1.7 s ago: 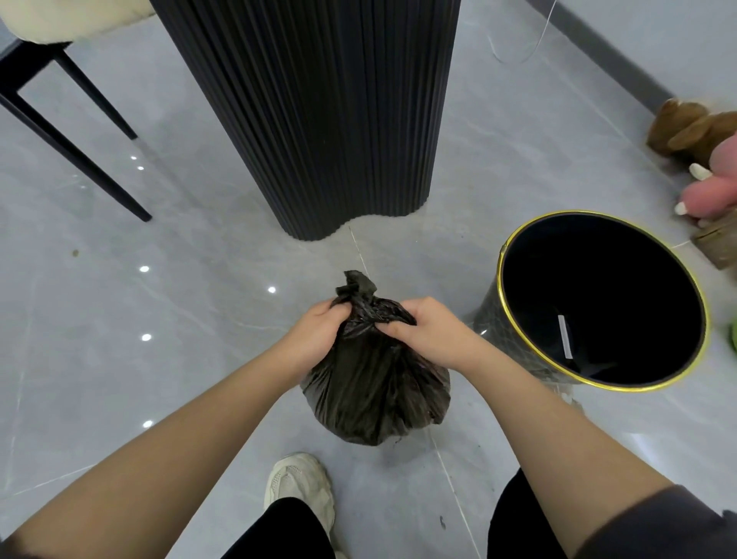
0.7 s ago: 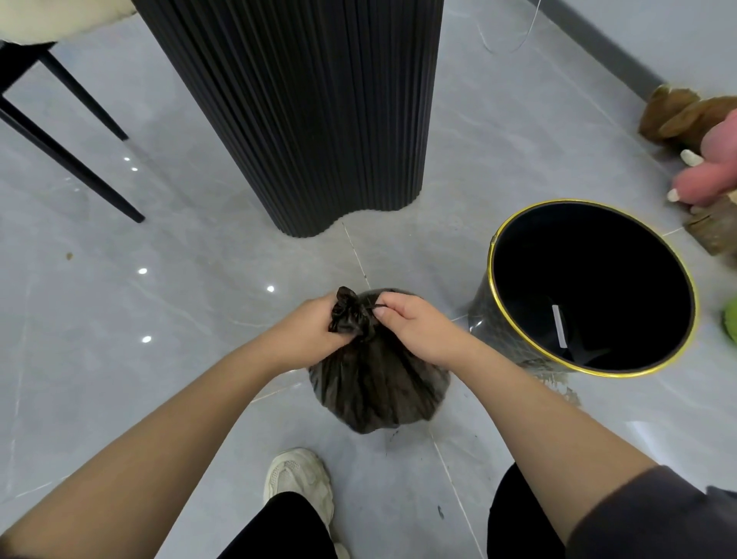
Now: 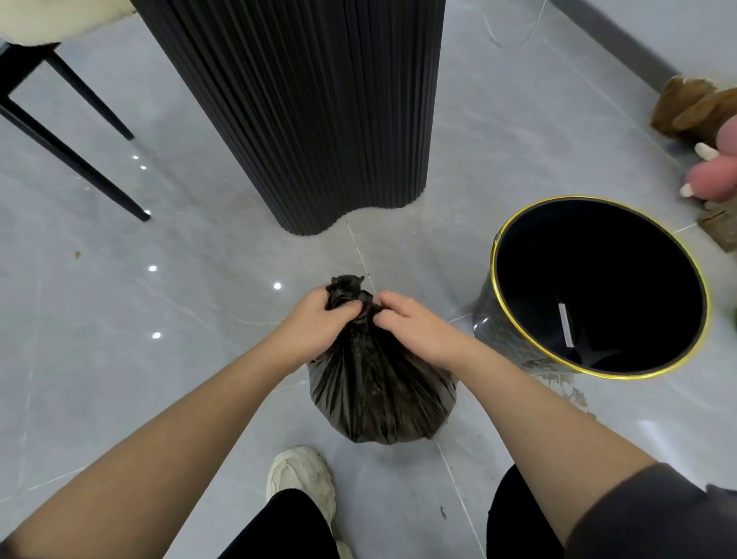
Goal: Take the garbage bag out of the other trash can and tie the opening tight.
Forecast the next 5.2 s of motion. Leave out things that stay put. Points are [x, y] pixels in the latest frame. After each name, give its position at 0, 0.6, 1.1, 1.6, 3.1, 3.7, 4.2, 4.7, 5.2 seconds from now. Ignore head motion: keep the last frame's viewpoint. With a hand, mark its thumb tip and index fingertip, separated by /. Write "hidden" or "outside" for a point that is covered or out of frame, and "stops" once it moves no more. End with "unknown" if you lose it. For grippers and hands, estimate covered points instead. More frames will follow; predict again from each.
filled black garbage bag: [380, 375] [355, 340] [369, 399] [382, 392] [401, 355] [377, 337] [373, 335] [384, 340] [374, 324]
left hand: [361, 298]/[370, 300] [373, 260]/[377, 263] [386, 247]/[370, 263] [353, 258]/[345, 252] [375, 318]/[346, 334] [369, 290]/[344, 312] [357, 282]/[348, 307] [362, 275]/[354, 299] [357, 272]/[351, 296]
right hand: [371, 318]/[365, 321] [349, 298]/[344, 279] [323, 329]/[327, 302] [347, 338]/[339, 319] [366, 330]/[387, 335] [365, 311]/[384, 306] [367, 306]/[383, 304] [367, 303]/[386, 301] [361, 300]/[380, 295]

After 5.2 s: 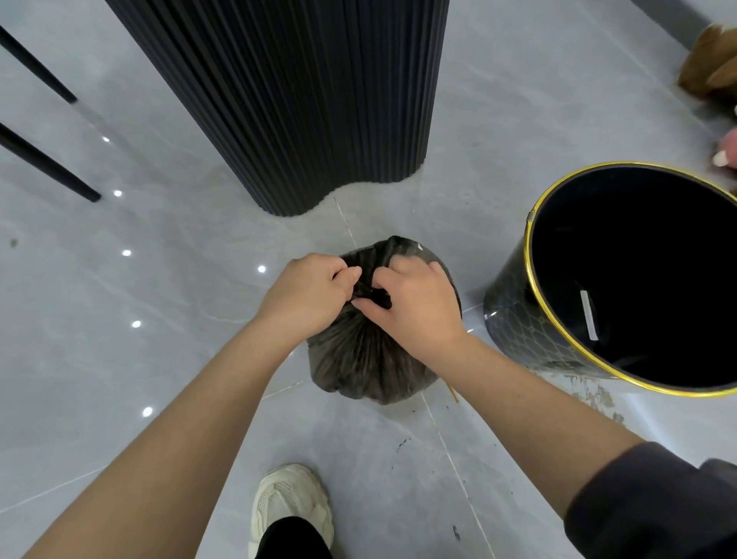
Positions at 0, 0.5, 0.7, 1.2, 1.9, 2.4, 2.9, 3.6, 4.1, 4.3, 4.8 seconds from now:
filled black garbage bag: [377, 328] [380, 333] [383, 325] [389, 343] [391, 339] [402, 341] [392, 345] [393, 312] [389, 314] [390, 316] [398, 318]
left hand: [355, 263]/[348, 295] [357, 258]/[347, 291] [364, 262]/[351, 294] [377, 258]/[363, 292] [378, 264]/[365, 300] [366, 267]/[347, 304] [367, 264]/[348, 299] [359, 299]/[359, 322] [377, 318]/[366, 326] [368, 331]/[355, 341] [347, 293]/[352, 299]
right hand: [359, 298]/[382, 291] [363, 294]/[374, 281] [371, 294]/[389, 296] [379, 289]/[399, 294] [379, 298]/[403, 299] [373, 306]/[389, 305] [377, 295]/[380, 295] [392, 280]/[387, 282] [396, 282]/[390, 277] [402, 290]/[392, 285] [426, 299]/[414, 310]

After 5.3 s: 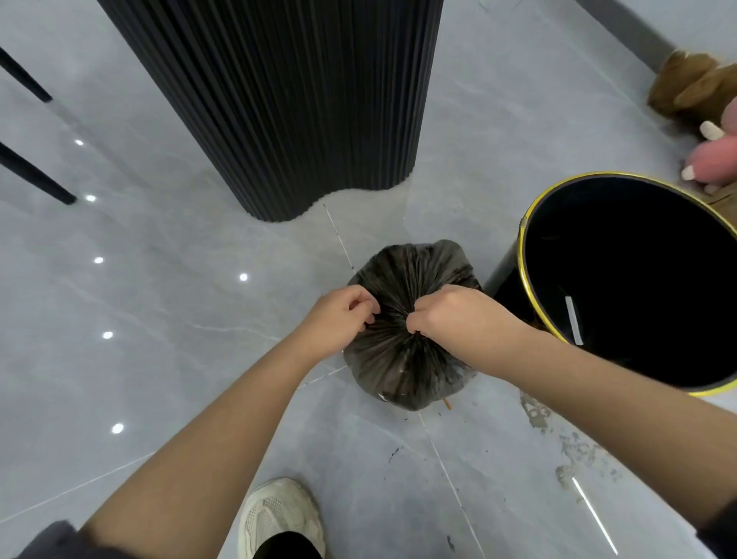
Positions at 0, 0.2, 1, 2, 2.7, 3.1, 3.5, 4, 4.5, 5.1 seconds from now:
filled black garbage bag: [409, 326] [414, 327] [408, 329] [409, 323] [393, 362] [416, 378] [416, 365] [418, 360] stops
left hand: [370, 303]/[382, 310] [379, 303]/[388, 278] [389, 311]/[378, 331] [364, 308]/[378, 327] [422, 296]/[427, 294] [417, 297]/[418, 291] [403, 315]/[430, 299] [409, 300]/[407, 314] [403, 314]/[419, 287] [413, 305]/[405, 311]
right hand: [440, 324]/[420, 330] [425, 310]/[420, 315] [417, 296]/[413, 300] [452, 335]/[437, 339] [448, 328]/[438, 333] [418, 322]/[407, 321] [421, 332]/[414, 331] [430, 324]/[419, 321] [430, 315]/[422, 307] [431, 319]/[421, 313]

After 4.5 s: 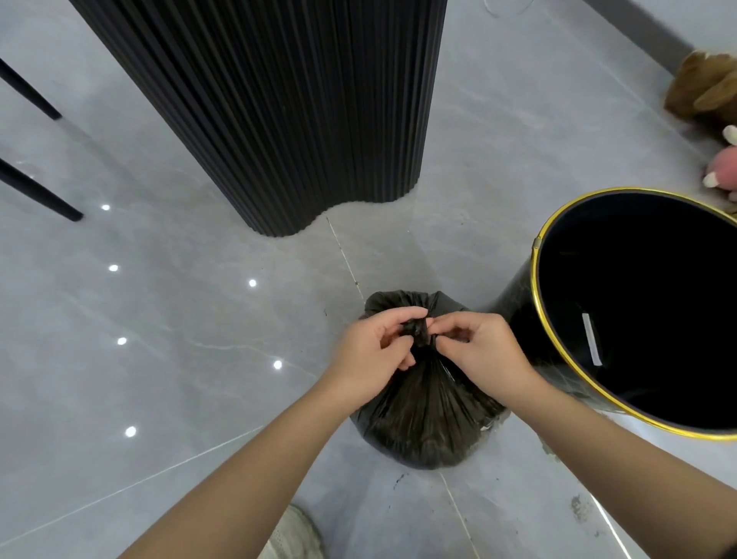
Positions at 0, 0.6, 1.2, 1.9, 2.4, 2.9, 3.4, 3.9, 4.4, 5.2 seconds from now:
filled black garbage bag: [426, 386] [423, 384] [420, 384] [425, 381] [415, 380] [416, 377] [421, 367] [416, 357] [412, 359] [408, 351]
left hand: [405, 338]/[423, 310] [416, 329]/[408, 335] [415, 336]/[396, 342] [412, 340]/[409, 342] [403, 341]/[393, 349] [421, 344]/[409, 342] [402, 318]/[409, 332] [427, 343]/[428, 340] [415, 336]/[422, 337] [423, 330]/[431, 331]

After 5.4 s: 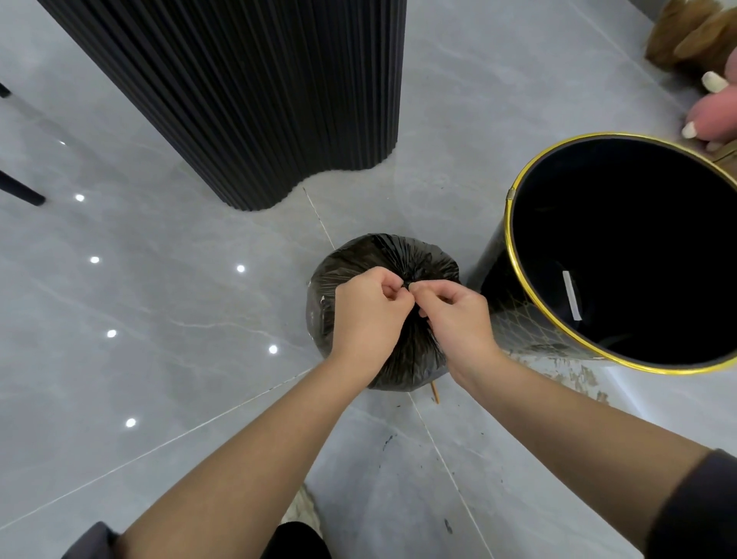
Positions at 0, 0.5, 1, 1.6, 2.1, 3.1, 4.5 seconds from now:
filled black garbage bag: [387, 312] [384, 308] [381, 308] [369, 328] hidden hidden hidden
left hand: [404, 290]/[407, 290] [388, 290]/[391, 289] [381, 285]/[381, 286] [317, 286]/[315, 291] unknown
right hand: [415, 289]/[408, 287] [400, 307]/[412, 283] [401, 304]/[407, 306] [399, 293]/[399, 294] unknown

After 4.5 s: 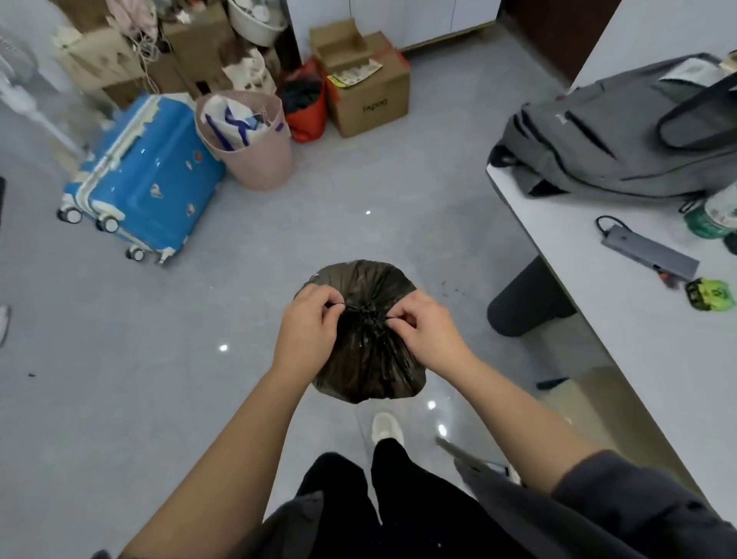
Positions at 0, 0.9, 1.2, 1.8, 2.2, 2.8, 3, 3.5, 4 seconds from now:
filled black garbage bag: [365, 331] [395, 64] [442, 20] outside [603, 42] [604, 150] [608, 158] [602, 168] [606, 164]
left hand: [335, 305]/[342, 309] [386, 44]/[387, 42] [434, 6]/[435, 4] outside [597, 35]/[598, 33] [600, 144]/[600, 144] [605, 151]/[604, 151] [591, 162]/[598, 165] [587, 156]/[601, 158]
right hand: [389, 320]/[388, 323] [419, 56]/[417, 55] [463, 18]/[461, 17] outside [617, 46]/[616, 45] [619, 154]/[616, 154] [624, 162]/[621, 163] [609, 177]/[608, 176] [604, 173]/[612, 174]

